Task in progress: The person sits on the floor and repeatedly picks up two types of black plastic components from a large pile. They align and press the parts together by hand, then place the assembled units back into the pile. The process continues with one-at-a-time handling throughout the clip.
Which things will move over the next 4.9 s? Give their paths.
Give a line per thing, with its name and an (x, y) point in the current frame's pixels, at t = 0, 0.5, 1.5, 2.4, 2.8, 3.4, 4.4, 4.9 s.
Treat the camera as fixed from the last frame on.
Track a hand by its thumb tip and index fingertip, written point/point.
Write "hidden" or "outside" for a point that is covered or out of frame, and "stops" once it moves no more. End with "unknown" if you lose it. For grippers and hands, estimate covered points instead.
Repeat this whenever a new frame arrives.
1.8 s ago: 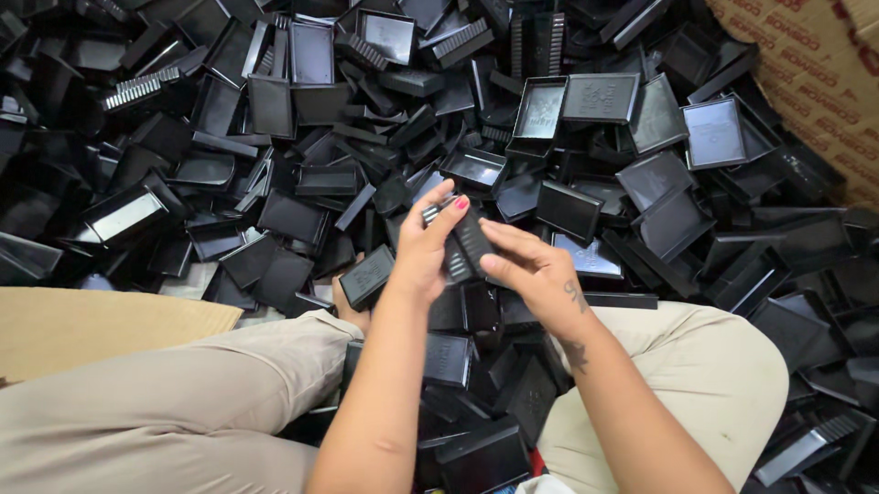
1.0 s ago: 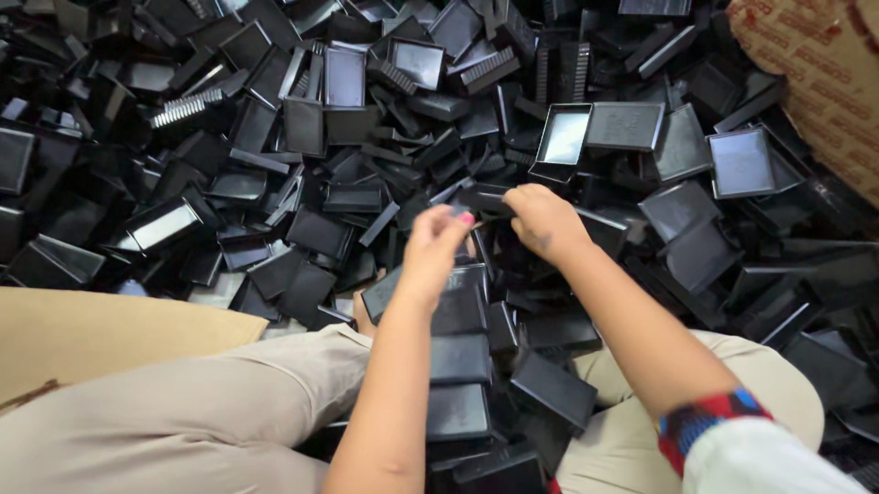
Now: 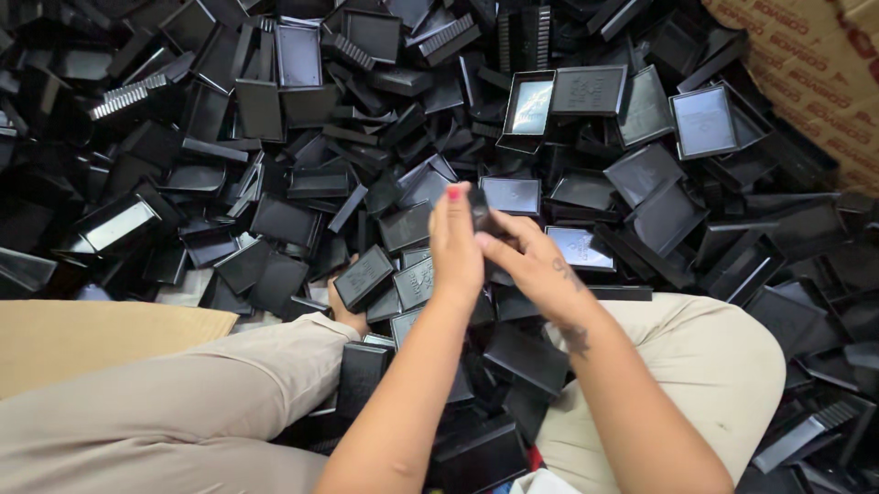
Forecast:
black plastic lid: (481, 220) (487, 231) (460, 220) hidden hidden hidden hidden hidden
black ribbed plastic tray: hidden hidden hidden (408, 197) (460, 187) (454, 216) hidden hidden
black plastic lid: hidden hidden hidden hidden hidden hidden (492, 192) (584, 210)
left hand: (457, 192)/(468, 185) (449, 195)/(459, 189) (484, 223)/(461, 186) (416, 186)/(415, 180) (459, 196)/(452, 183) (471, 214)/(464, 200) (449, 223)/(418, 186) (434, 209)/(397, 206)
right hand: (485, 245)/(487, 217) (476, 263)/(488, 222) (481, 277)/(475, 245) (486, 214)/(490, 169) (479, 193)/(479, 153) (485, 223)/(468, 183) (496, 215)/(492, 164) (610, 229)/(578, 163)

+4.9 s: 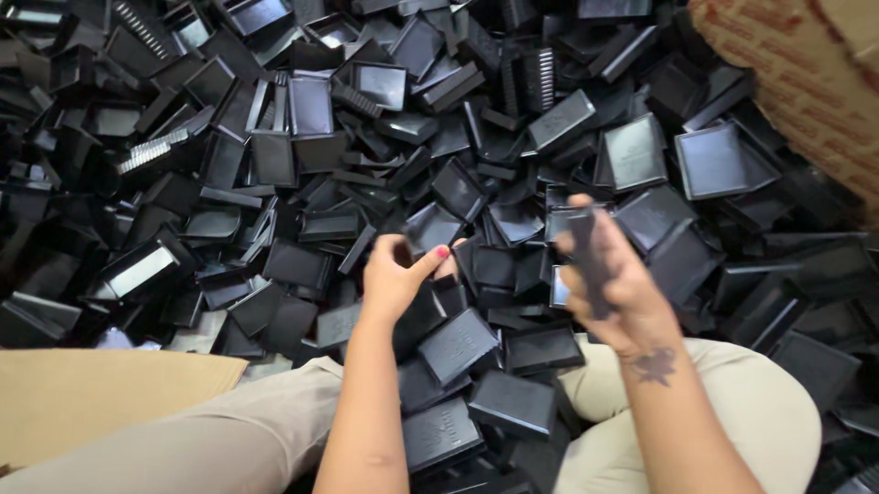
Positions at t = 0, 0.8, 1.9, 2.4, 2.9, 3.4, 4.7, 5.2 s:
black plastic lid: (591, 261) (558, 231) (509, 245) hidden hidden hidden hidden hidden
black ribbed plastic tray: hidden (538, 280) (488, 252) hidden hidden hidden hidden hidden
black ribbed plastic tray: hidden hidden hidden (487, 283) (499, 266) (496, 266) (553, 294) (568, 401)
left hand: (442, 252)/(406, 247) (547, 218)/(536, 222) (529, 249)/(521, 233) (492, 248)/(494, 234) (497, 249)/(506, 217) (485, 222)/(494, 227) (579, 338)/(581, 266) (489, 217)/(475, 204)
right hand: (618, 283)/(584, 211) (544, 232)/(586, 184) (522, 286)/(519, 222) (549, 162)/(539, 87) (524, 231)/(534, 267) (596, 223)/(647, 189) (616, 265)/(540, 259) (588, 131)/(650, 82)

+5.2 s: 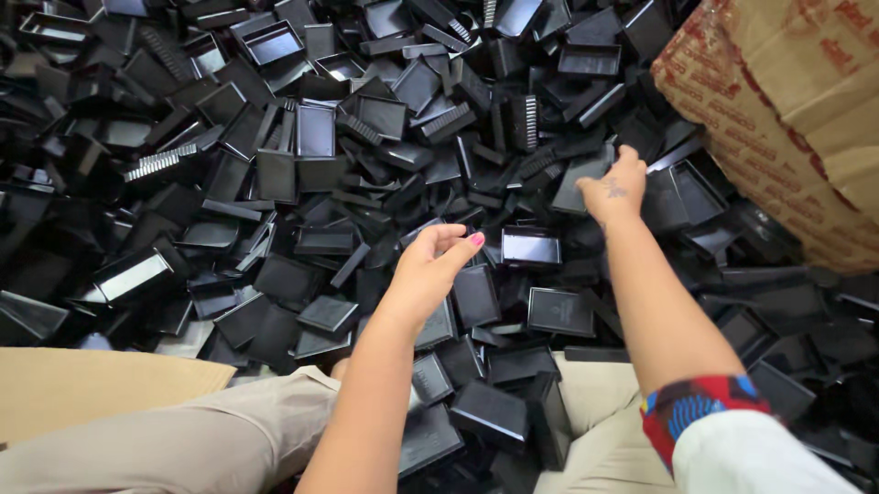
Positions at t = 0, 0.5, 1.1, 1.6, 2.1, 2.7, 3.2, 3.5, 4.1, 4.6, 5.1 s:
glossy black plastic lid: (582, 181) (434, 268) (416, 294) (445, 252) (480, 265) (472, 274) hidden hidden hidden hidden hidden
left hand: (479, 239)/(466, 228) (432, 250)/(437, 249) (451, 297)/(387, 294) (430, 236)/(437, 241) (483, 261)/(474, 231) (483, 282)/(482, 224) (515, 309)/(512, 295) (518, 278)/(494, 241) (474, 237)/(503, 244) (496, 242)/(497, 236) (481, 370)/(469, 332)
right hand: (569, 169)/(623, 131) (499, 241)/(505, 218) (510, 248)/(536, 202) (528, 171)/(524, 163) (500, 290)/(518, 244) (486, 319)/(490, 268) (547, 261)/(534, 215) (499, 296)/(501, 246) (513, 276)/(501, 250) (498, 308)/(507, 247) (538, 248)/(525, 195)

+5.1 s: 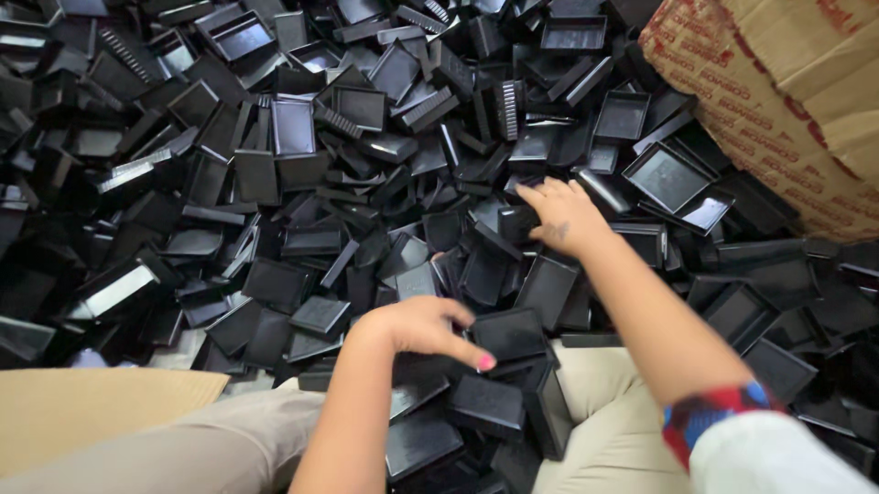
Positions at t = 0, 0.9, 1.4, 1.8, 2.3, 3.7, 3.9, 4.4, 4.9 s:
black ribbed plastic tray: hidden (457, 273) (472, 277) (477, 291) (469, 286) (480, 282) (475, 257) hidden hidden
black plastic lid: hidden (568, 239) (509, 260) (523, 287) hidden hidden hidden hidden hidden
black plastic lid: hidden hidden hidden hidden (575, 254) (496, 295) (489, 270) hidden hidden
black ribbed plastic tray: hidden hidden hidden hidden hidden hidden hidden (483, 272) (461, 235)
black plastic lid: hidden hidden hidden hidden hidden hidden hidden (559, 274) (500, 240)
left hand: (479, 365)/(466, 326) (451, 228)/(461, 235) (474, 231)/(491, 238) (472, 256)/(487, 242) (441, 236)/(461, 249) (511, 270)/(515, 257) (485, 264)/(464, 216) (499, 286)/(460, 248) (451, 236)/(462, 220)
right hand: (533, 235)/(516, 180) (534, 273)/(554, 257) (515, 253)/(506, 253) (520, 273)/(525, 257) (555, 241)/(571, 239) (493, 340)/(491, 248) (504, 299)/(518, 235) (560, 269)/(571, 254) (488, 289)/(500, 274)

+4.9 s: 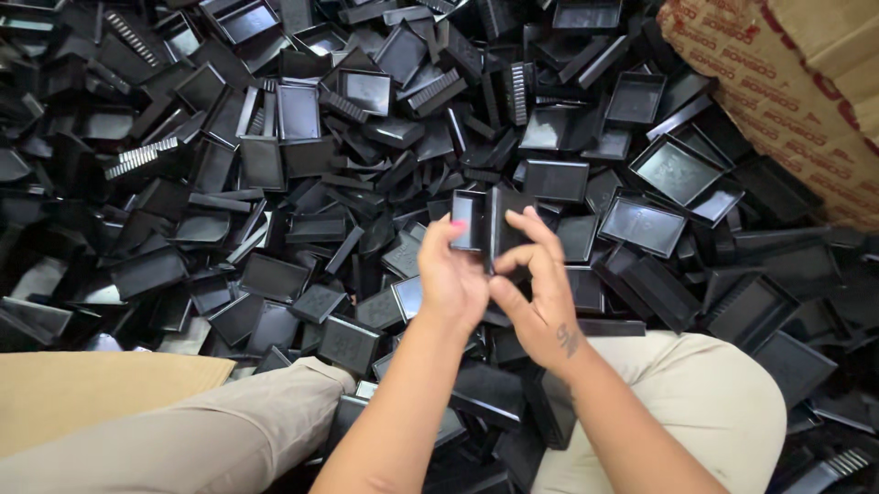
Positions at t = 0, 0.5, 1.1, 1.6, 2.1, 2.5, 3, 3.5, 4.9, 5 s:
black ribbed plastic tray: (468, 222) (539, 232) (551, 255) (552, 255) (490, 404) hidden hidden hidden hidden hidden
black plastic lid: (508, 228) (549, 245) (561, 247) (561, 254) (497, 406) hidden hidden hidden hidden hidden
black embossed plastic case: (416, 295) (416, 295) (416, 295) (416, 295) (416, 295) (438, 278) (420, 324) hidden hidden hidden
black ribbed plastic tray: hidden hidden hidden hidden hidden hidden hidden (315, 292) (464, 270) (481, 276)
black plastic lid: hidden hidden hidden hidden hidden hidden hidden hidden (726, 275) (745, 260)
left hand: (458, 224)/(470, 208) (540, 249)/(516, 213) (565, 256)/(543, 227) (583, 284)/(543, 223) (343, 262)/(289, 260) (363, 290)/(312, 281) (364, 291)/(294, 293) (350, 291)/(284, 279) (473, 263)/(475, 242) (487, 274)/(492, 245)
right hand: (496, 279)/(508, 263) (552, 248)/(559, 243) (590, 231)/(583, 205) (593, 232)/(580, 203) (530, 336)/(462, 327) (396, 330)/(387, 283) (451, 361)/(444, 297) (526, 237)/(517, 229) (709, 282)/(767, 260) (714, 262)/(759, 250)

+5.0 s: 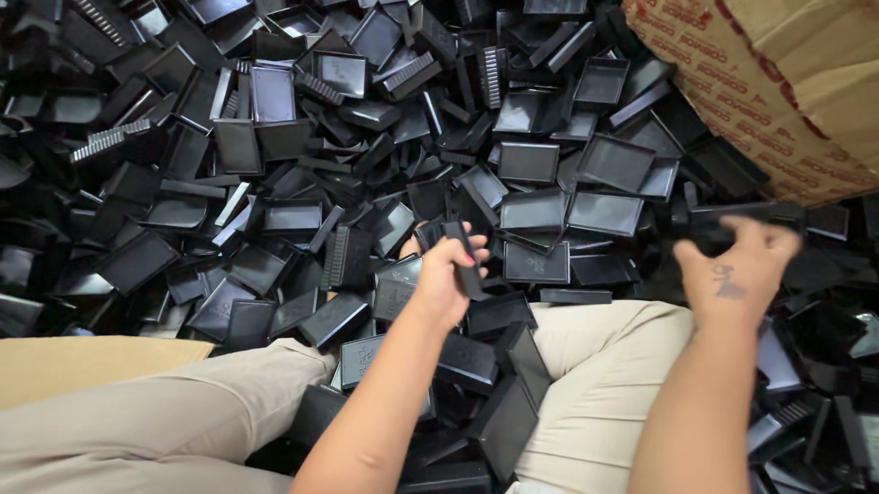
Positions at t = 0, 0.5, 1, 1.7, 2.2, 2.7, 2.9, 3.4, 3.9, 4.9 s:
black ribbed plastic tray: (460, 258) (441, 247) (482, 292) hidden hidden hidden hidden hidden hidden hidden
black plastic lid: (707, 236) (476, 243) (489, 289) hidden hidden hidden hidden hidden hidden hidden
glossy black plastic lid: (536, 261) (536, 261) (536, 261) (536, 261) (521, 265) (470, 273) (433, 264) hidden hidden hidden
black ribbed plastic tray: hidden hidden hidden hidden hidden hidden hidden (584, 183) (493, 257) (507, 292)
left hand: (466, 255)/(471, 227) (436, 220)/(479, 227) (495, 230)/(514, 234) (479, 249)/(481, 273) (501, 303)/(456, 296) (476, 242)/(479, 219) (432, 221)/(459, 219) (427, 232)/(439, 228) (504, 242)/(492, 227) (508, 233)/(526, 239)
right hand: (679, 239)/(719, 226) (480, 268)/(495, 229) (512, 264)/(509, 226) (503, 278)/(528, 230) (538, 301)/(529, 239) (506, 250)/(488, 253) (479, 255)/(476, 267) (599, 247)/(582, 211) (524, 240)/(529, 187) (528, 221)/(511, 225)

